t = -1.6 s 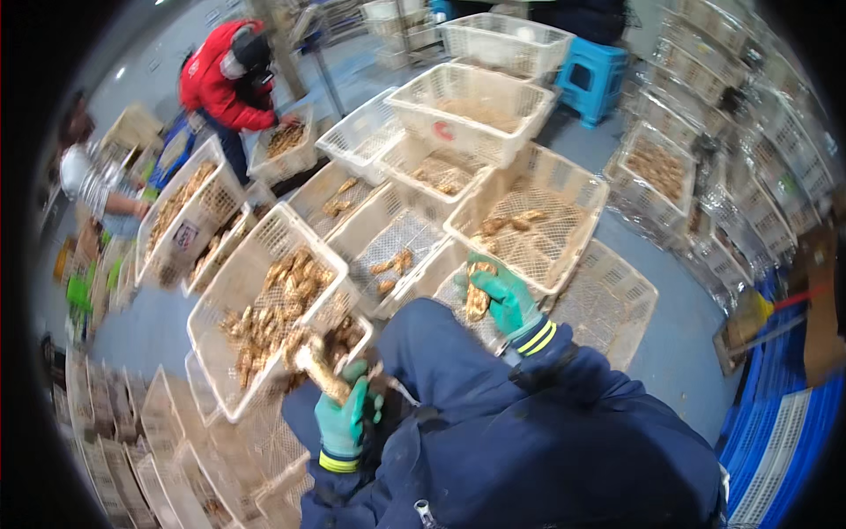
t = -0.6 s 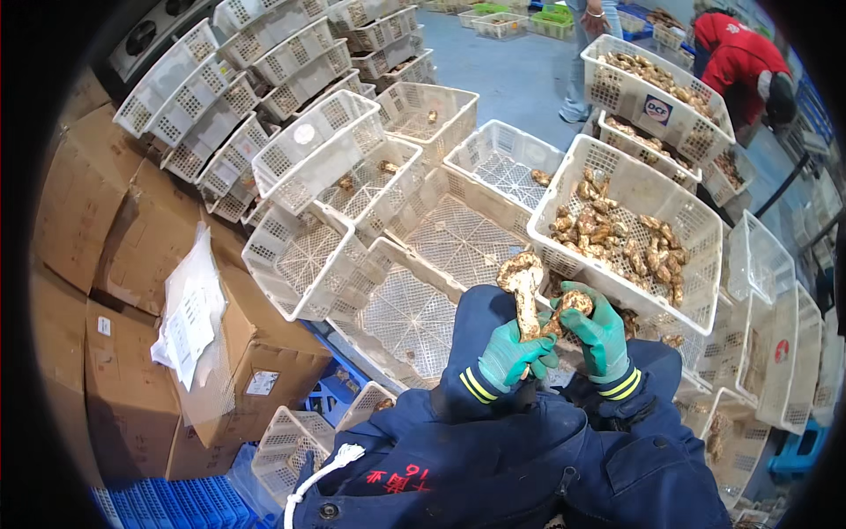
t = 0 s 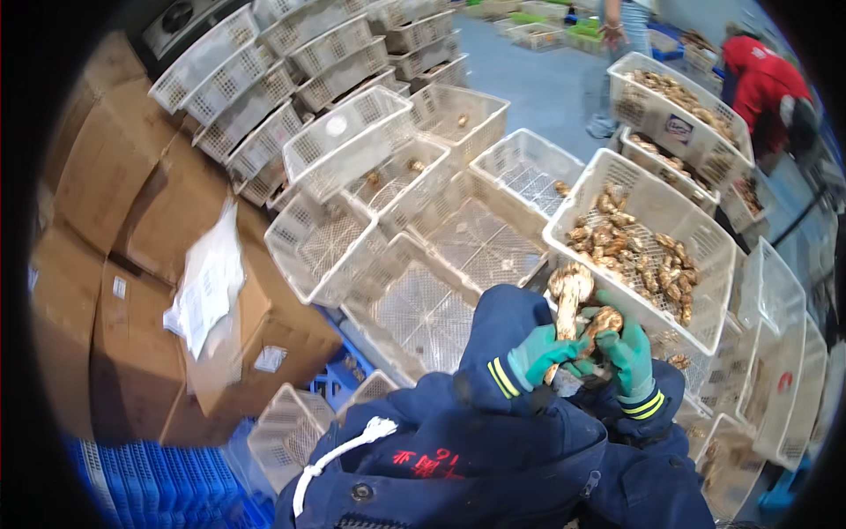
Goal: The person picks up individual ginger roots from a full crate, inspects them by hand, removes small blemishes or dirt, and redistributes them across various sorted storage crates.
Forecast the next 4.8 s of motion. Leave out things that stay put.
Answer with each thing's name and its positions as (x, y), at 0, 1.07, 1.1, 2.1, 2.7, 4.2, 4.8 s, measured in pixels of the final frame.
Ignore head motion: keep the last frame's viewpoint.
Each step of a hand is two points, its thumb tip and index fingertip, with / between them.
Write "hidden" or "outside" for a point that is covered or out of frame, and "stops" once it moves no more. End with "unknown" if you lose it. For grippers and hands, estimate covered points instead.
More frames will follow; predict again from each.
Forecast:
long pale-stemmed mushroom with open cap: (568, 302) (387, 287) (383, 290) (530, 264) (611, 297) (634, 318) (653, 331)
short stubby brown mushroom: (599, 327) (409, 279) (407, 281) (568, 293) (667, 332) (739, 421) (671, 466)
left hand: (584, 343)/(594, 337) (390, 283)/(425, 282) (389, 284)/(422, 284) (541, 310)/(546, 295) (615, 342)/(618, 329) (633, 355)/(628, 354) (644, 366)/(641, 365)
right hand: (607, 334)/(603, 297) (654, 287)/(659, 286) (655, 287)/(660, 286) (561, 322)/(560, 302) (670, 335)/(654, 327) (737, 427)/(740, 415) (665, 470)/(677, 458)

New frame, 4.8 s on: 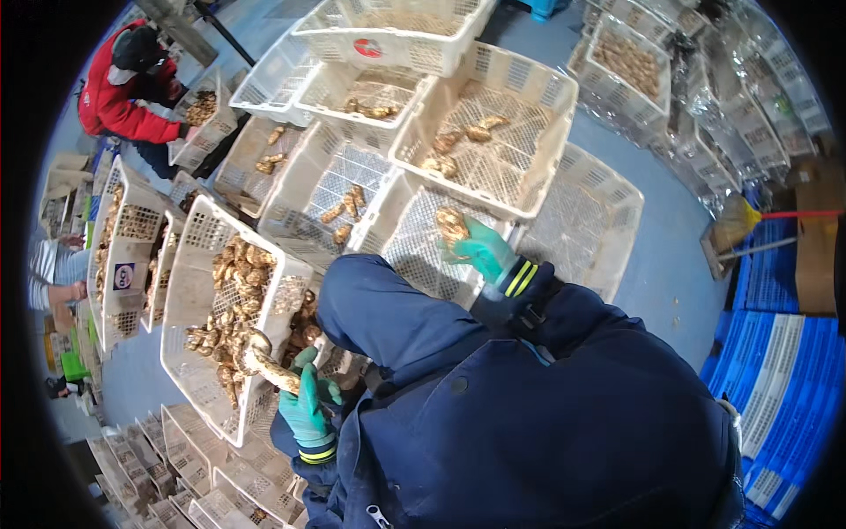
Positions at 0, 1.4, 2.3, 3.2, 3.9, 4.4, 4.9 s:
long pale-stemmed mushroom with open cap: (268, 366) (299, 341) (255, 376) (257, 414) (266, 403) (272, 384) (278, 380)
left hand: (304, 369)/(311, 355) (345, 363)/(320, 356) (298, 405)/(309, 395) (267, 420)/(270, 391) (264, 423)/(286, 399) (283, 393)/(289, 366) (302, 384)/(301, 374)
right hand: (455, 244)/(445, 218) (306, 362)/(301, 349) (276, 403)/(271, 396) (300, 379)/(281, 358) (310, 388)/(324, 390) (318, 393)/(321, 399) (316, 395)/(319, 399)

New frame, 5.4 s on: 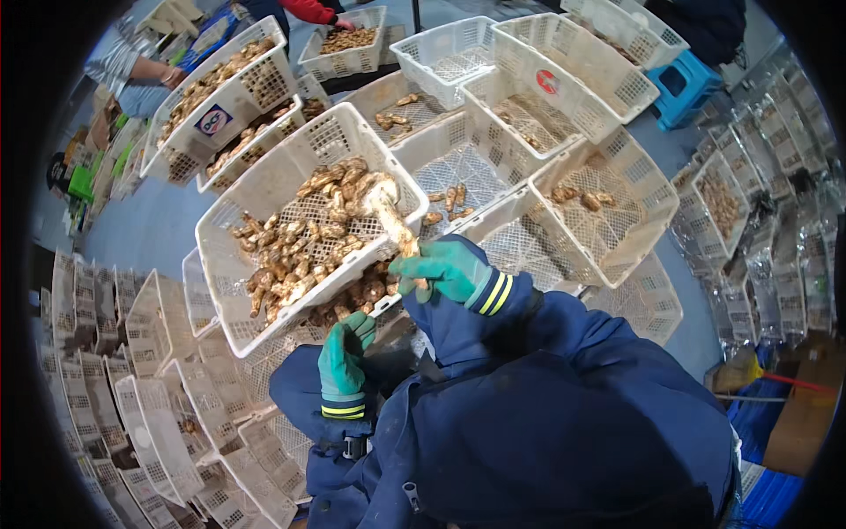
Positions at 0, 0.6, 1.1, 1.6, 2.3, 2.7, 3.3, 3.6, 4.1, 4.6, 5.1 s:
long pale-stemmed mushroom with open cap: (393, 222) (559, 202) (545, 153) hidden hidden hidden hidden hidden hidden hidden hidden
large mushroom with broad brown cap: hidden hidden hidden hidden (289, 263) (297, 266) (304, 316) (316, 311) (341, 283) (332, 299) (326, 292)
left hand: (332, 330)/(356, 317) (338, 325)/(362, 315) (341, 327)/(364, 320) (352, 309)/(370, 295) (302, 321)/(312, 302) (305, 312)/(316, 286) (313, 329)/(316, 304) (334, 325)/(315, 305) (362, 320)/(334, 292) (341, 321)/(368, 311) (338, 322)/(348, 304)
right hand: (416, 273)/(395, 268) (545, 222)/(541, 222) (541, 167)/(537, 171) (387, 151)/(374, 144) (293, 252)/(294, 239) (309, 260)/(307, 246) (348, 349)/(323, 318) (347, 340)/(335, 310) (351, 286)/(355, 289) (349, 287)/(337, 285) (350, 298)/(340, 289)

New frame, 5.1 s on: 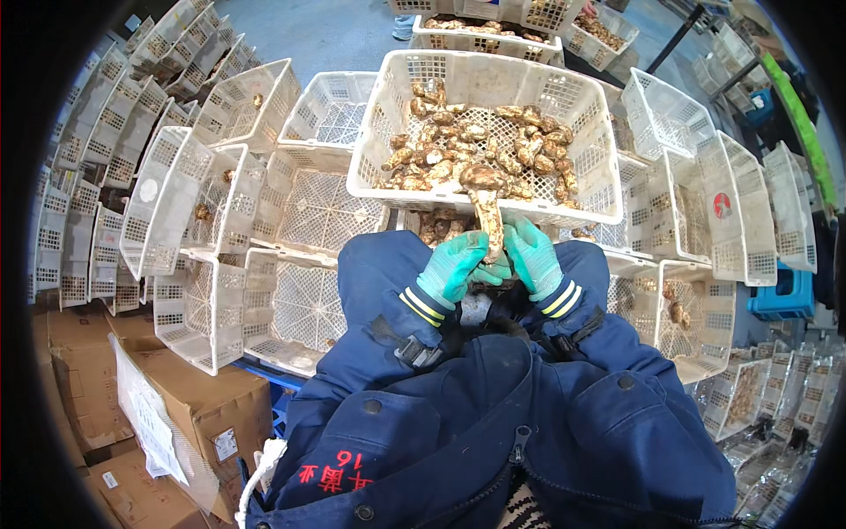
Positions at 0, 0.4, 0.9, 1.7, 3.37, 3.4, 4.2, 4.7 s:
large mushroom with broad brown cap: (486, 209) (513, 206) (522, 203) (520, 199) (509, 205) (508, 206) (503, 209) (499, 204)
left hand: (481, 242)/(497, 235) (502, 249)/(495, 228) (499, 238)/(500, 266) (489, 245)/(499, 277) (503, 260)/(517, 260) (503, 260)/(518, 259) (504, 267)/(515, 270) (499, 256)/(510, 246)
right hand: (503, 231)/(494, 215) (518, 218)/(497, 208) (531, 219)/(500, 203) (513, 237)/(498, 213) (511, 248)/(496, 232) (509, 251)/(495, 235) (508, 229)/(476, 228) (505, 217)/(499, 220)

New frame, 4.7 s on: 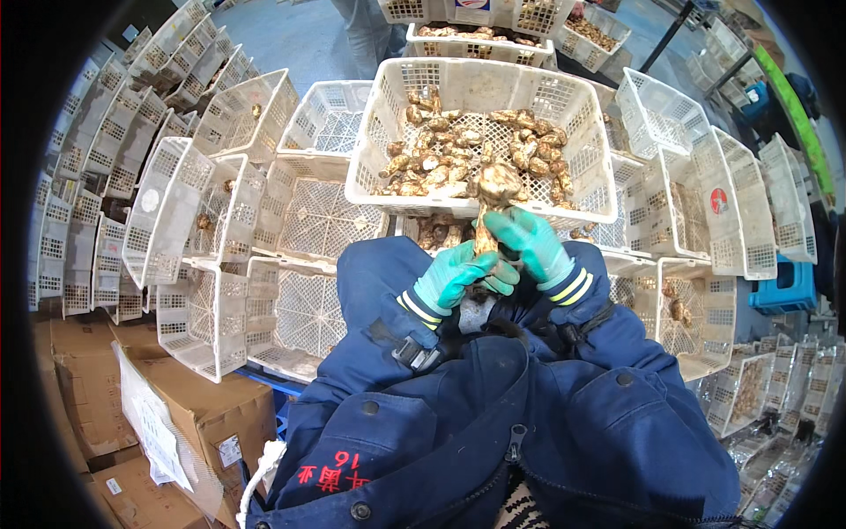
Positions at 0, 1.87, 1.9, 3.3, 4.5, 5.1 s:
large mushroom with broad brown cap: (492, 208) (474, 218) (476, 215) (480, 202) (490, 207) (487, 213)
left hand: (493, 259)/(505, 248) (455, 239)/(496, 266) (453, 237)/(495, 266) (472, 256)/(460, 233) (491, 254)/(492, 257) (497, 269)/(505, 271)
right hand: (498, 220)/(492, 224) (537, 187)/(543, 194) (537, 187)/(543, 194) (462, 234)/(489, 230) (483, 246)/(480, 219) (488, 240)/(474, 225)

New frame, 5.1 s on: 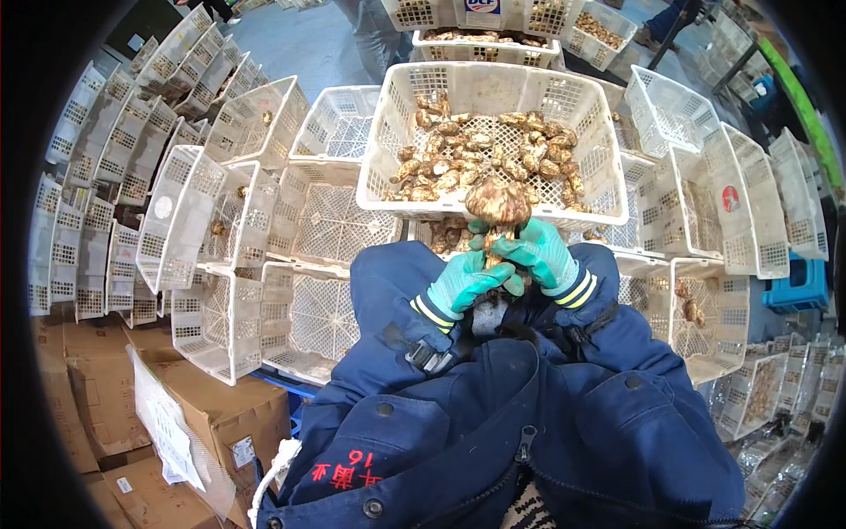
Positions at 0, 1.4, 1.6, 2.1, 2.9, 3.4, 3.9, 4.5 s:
large mushroom with broad brown cap: (498, 217) (492, 222) (487, 208) (466, 193) (366, 193) hidden hidden hidden
left hand: (508, 273)/(517, 274) (500, 256)/(492, 233) (497, 252)/(495, 240) (460, 238)/(487, 245) (363, 206)/(370, 212) (324, 194)/(339, 186) (459, 215)/(486, 213) (462, 209)/(499, 209)
right hand: (499, 243)/(485, 229) (542, 190)/(538, 183) (543, 188)/(540, 183) (544, 189)/(541, 184) (556, 204)/(552, 196) (540, 154)/(533, 141) (482, 153)/(484, 138) (495, 144)/(470, 135)

